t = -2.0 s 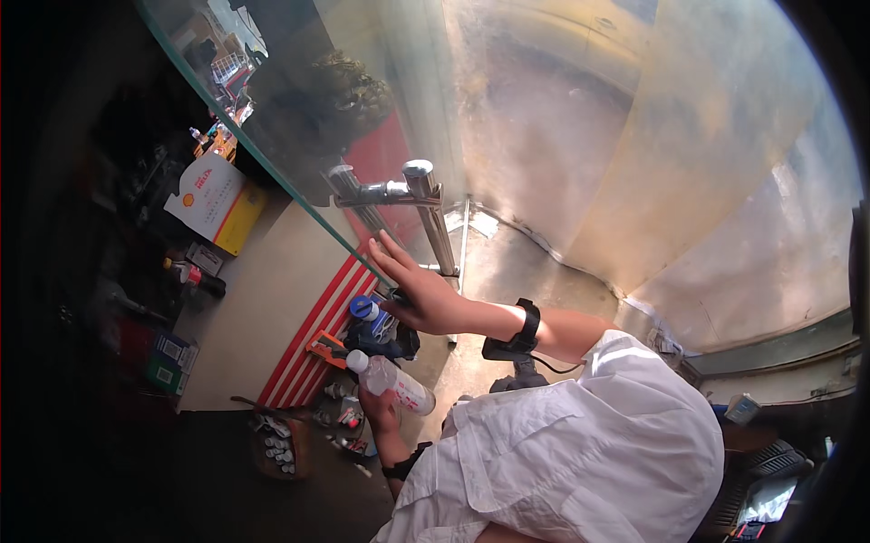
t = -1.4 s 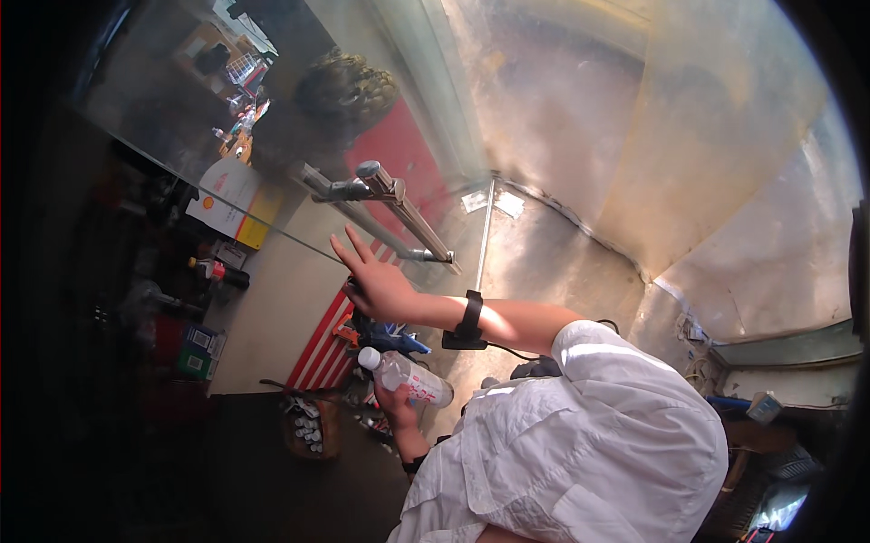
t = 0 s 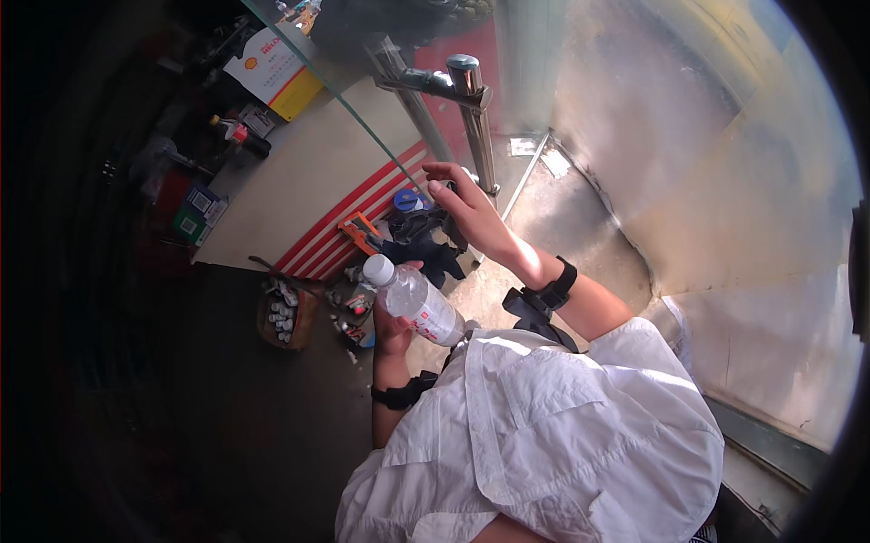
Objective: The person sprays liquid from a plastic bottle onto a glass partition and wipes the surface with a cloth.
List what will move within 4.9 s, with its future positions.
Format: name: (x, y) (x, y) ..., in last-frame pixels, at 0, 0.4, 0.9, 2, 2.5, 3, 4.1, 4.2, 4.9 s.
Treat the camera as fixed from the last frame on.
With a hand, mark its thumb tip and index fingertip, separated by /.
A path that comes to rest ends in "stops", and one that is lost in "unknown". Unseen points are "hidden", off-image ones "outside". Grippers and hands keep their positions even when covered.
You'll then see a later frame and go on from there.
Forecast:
clear plastic bottle with white cap: (419, 303) (478, 267) (535, 266) (718, 245) (746, 146) (664, 124) (550, 148) (552, 151) hidden
dark blue cloth: (424, 258) (462, 239) (505, 218) (509, 388) (571, 300) (588, 213) (515, 205) (519, 208) (523, 255)
small gray rag: hidden (521, 185) (535, 221) (539, 383) (594, 292) (609, 207) hidden hidden (536, 228)
glass door with metal handle: (415, 75) outside stops
left hand: (405, 320)/(403, 264) (455, 261)/(467, 231) (545, 263)/(523, 238) (552, 407)/(525, 379) (608, 316)/(587, 290) (630, 228)/(606, 206) (575, 168)/(537, 170) (582, 165)/(542, 168) (555, 238)/(524, 238)
right hand: (435, 181)/(423, 170) (509, 219)/(479, 192) (546, 303)/(538, 261) (702, 274)/(698, 225) (732, 167)/(726, 134) (667, 157)/(660, 117) (566, 107)/(540, 140) (563, 113)/(538, 144) unknown

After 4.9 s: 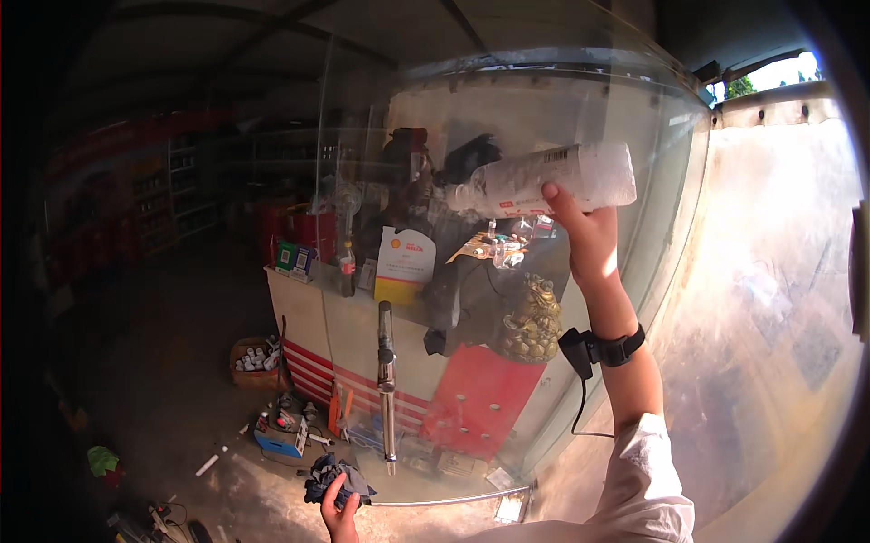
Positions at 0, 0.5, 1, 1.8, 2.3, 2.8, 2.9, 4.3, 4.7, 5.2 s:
dark blue cloth: (329, 479) (301, 501) (299, 494) hidden hidden (366, 506) (361, 509) (393, 494) (398, 493) (406, 491)
small gray rag: (355, 482) (326, 500) (321, 492) hidden hidden (386, 498) (381, 501) (413, 489) (418, 489) (425, 490)
left hand: (355, 497)/(343, 478) (316, 506)/(311, 493) (312, 498)/(307, 486) unknown
right hand: (540, 189)/(543, 174) outside outside outside outside outside outside (644, 20)/(659, 18) (651, 31)/(665, 34) (682, 61)/(697, 68)

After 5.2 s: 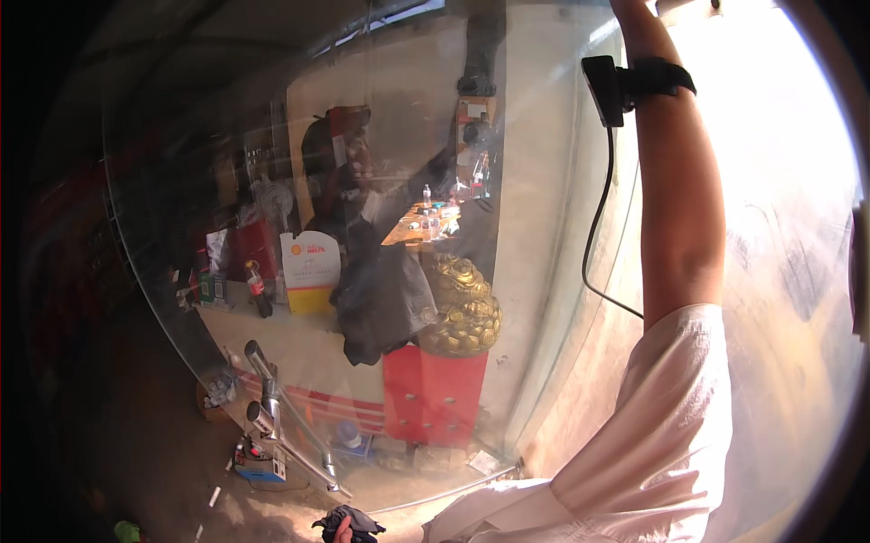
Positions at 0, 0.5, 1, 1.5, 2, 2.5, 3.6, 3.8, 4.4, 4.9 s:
clear plastic bottle with white cap: hidden (649, 14) (667, 23) (683, 30) (684, 41) hidden outside outside hidden hidden
dark blue cloth: (345, 527) (357, 515) (375, 509) (377, 512) (387, 508) (390, 508) (348, 541) outside outside (349, 541)
small gray rag: (364, 523) (377, 508) (393, 502) (394, 506) (404, 500) (406, 499) (365, 533) (361, 538) (363, 535) (365, 531)
left hand: (348, 515)/(348, 508) (353, 503)/(359, 503) (376, 494)/(384, 496) (369, 499)/(381, 501) (380, 493)/(392, 496) (383, 495)/(391, 498) (343, 528)/(349, 528) (340, 534)/(343, 533) (344, 530)/(349, 531) (346, 527)/(349, 527)
right hand: outside outside/(680, 4) outside (682, 15)/(700, 42) (682, 25)/(697, 50) outside outside outside outside outside

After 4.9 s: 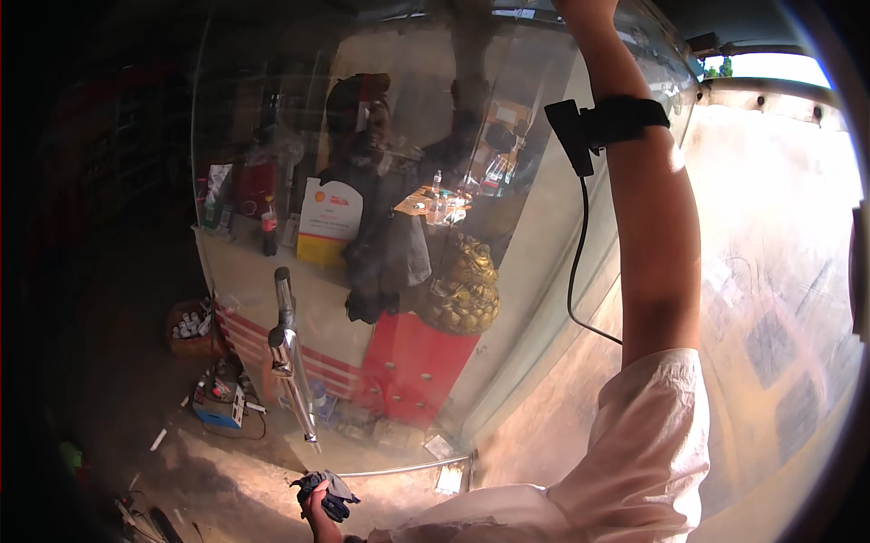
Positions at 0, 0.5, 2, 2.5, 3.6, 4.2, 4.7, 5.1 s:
clear plastic bottle with white cap: hidden hidden outside (571, 9) (557, 9) (645, 68) (614, 60) (587, 55)
dark blue cloth: (321, 497) (311, 502) (283, 511) (305, 507) (303, 509) (314, 509) (320, 503) (322, 497)
small gray rag: (339, 489) (329, 493) (298, 500) (321, 496) (319, 500) (330, 500) (335, 495) (337, 489)
left hand: (321, 482)/(323, 482) (311, 497)/(315, 486) (283, 506)/(281, 495) (305, 496)/(304, 488) (303, 500)/(301, 493) (312, 493)/(317, 497) (317, 485)/(320, 490) (320, 489)/(321, 481)
right hand: outside outside outside (539, 5)/outside outside (620, 50)/(638, 42) (622, 22)/(627, 27) (605, 34)/(614, 34)

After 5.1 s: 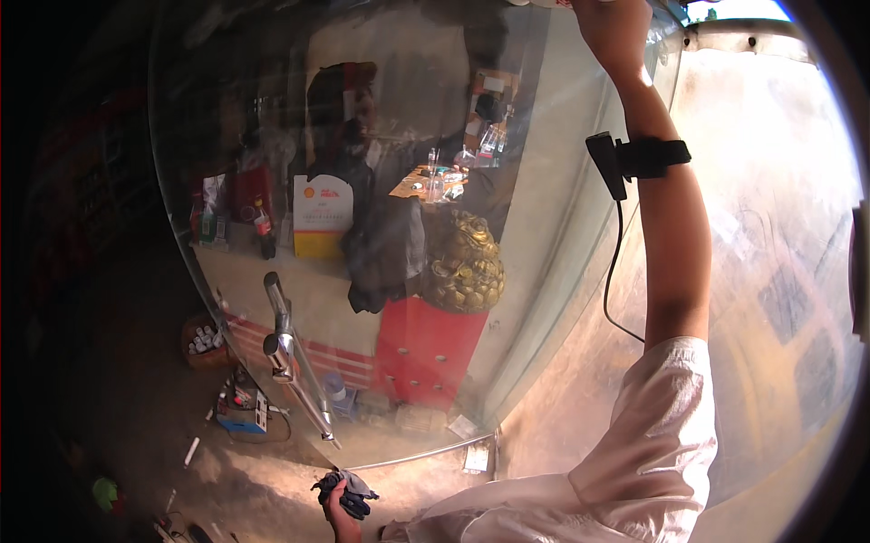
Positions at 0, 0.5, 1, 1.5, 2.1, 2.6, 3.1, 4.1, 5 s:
clear plastic bottle with white cap: (555, 3) (653, 30) (659, 21) (684, 47) (685, 66) (683, 46) (689, 41) (702, 51) (684, 98)
dark blue cloth: (344, 494) (358, 488) (367, 484) (358, 496) (357, 500) (368, 496) (392, 471) (384, 462) (385, 470)
small gray rag: (357, 485) (368, 481) (375, 480) (368, 488) (368, 493) (371, 478) (380, 483) (397, 492) (397, 492)
left hand: (341, 486)/(342, 478) (356, 468)/(363, 475) (365, 467)/(368, 473) (355, 485)/(355, 479) (357, 491)/(356, 483) (367, 487)/(368, 481) (371, 477)/(376, 464) (362, 465)/(366, 450) (363, 477)/(361, 463)
right hand: outside (630, 26)/(642, 27) outside/(642, 2) (667, 38)/(674, 48) (659, 60)/(678, 59) (662, 44)/(676, 50) (674, 38)/(686, 47) (690, 47)/(701, 63) (663, 89)/(673, 87)

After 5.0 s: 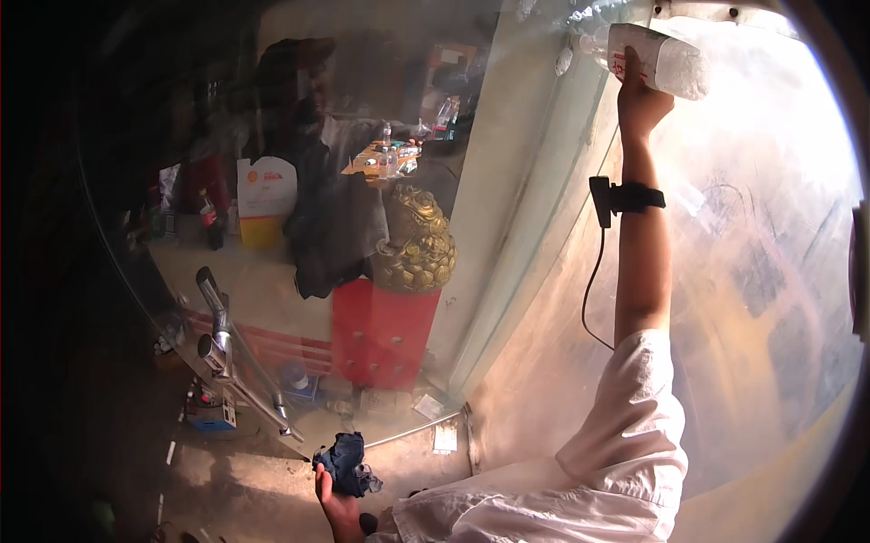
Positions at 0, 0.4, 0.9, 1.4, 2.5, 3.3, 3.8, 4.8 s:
clear plastic bottle with white cap: (646, 57) outside outside outside (183, 10) (145, 233) (267, 442) (276, 506)
dark blue cloth: (344, 464) (328, 476) (305, 501) (292, 521) (278, 516) (280, 519) (287, 513) (288, 437)
left hand: (322, 474)/(319, 458) (305, 486)/(302, 471) (287, 512)/(283, 493) (275, 532)/(272, 513) (264, 526)/(259, 507) (266, 533)/(261, 515) (279, 528)/(273, 505) (258, 512)/(262, 472)
right hand: (621, 47)/(633, 46) outside outside outside (180, 19)/(175, 6) (136, 267)/(133, 239) (258, 451)/(256, 430) (307, 390)/(291, 393)

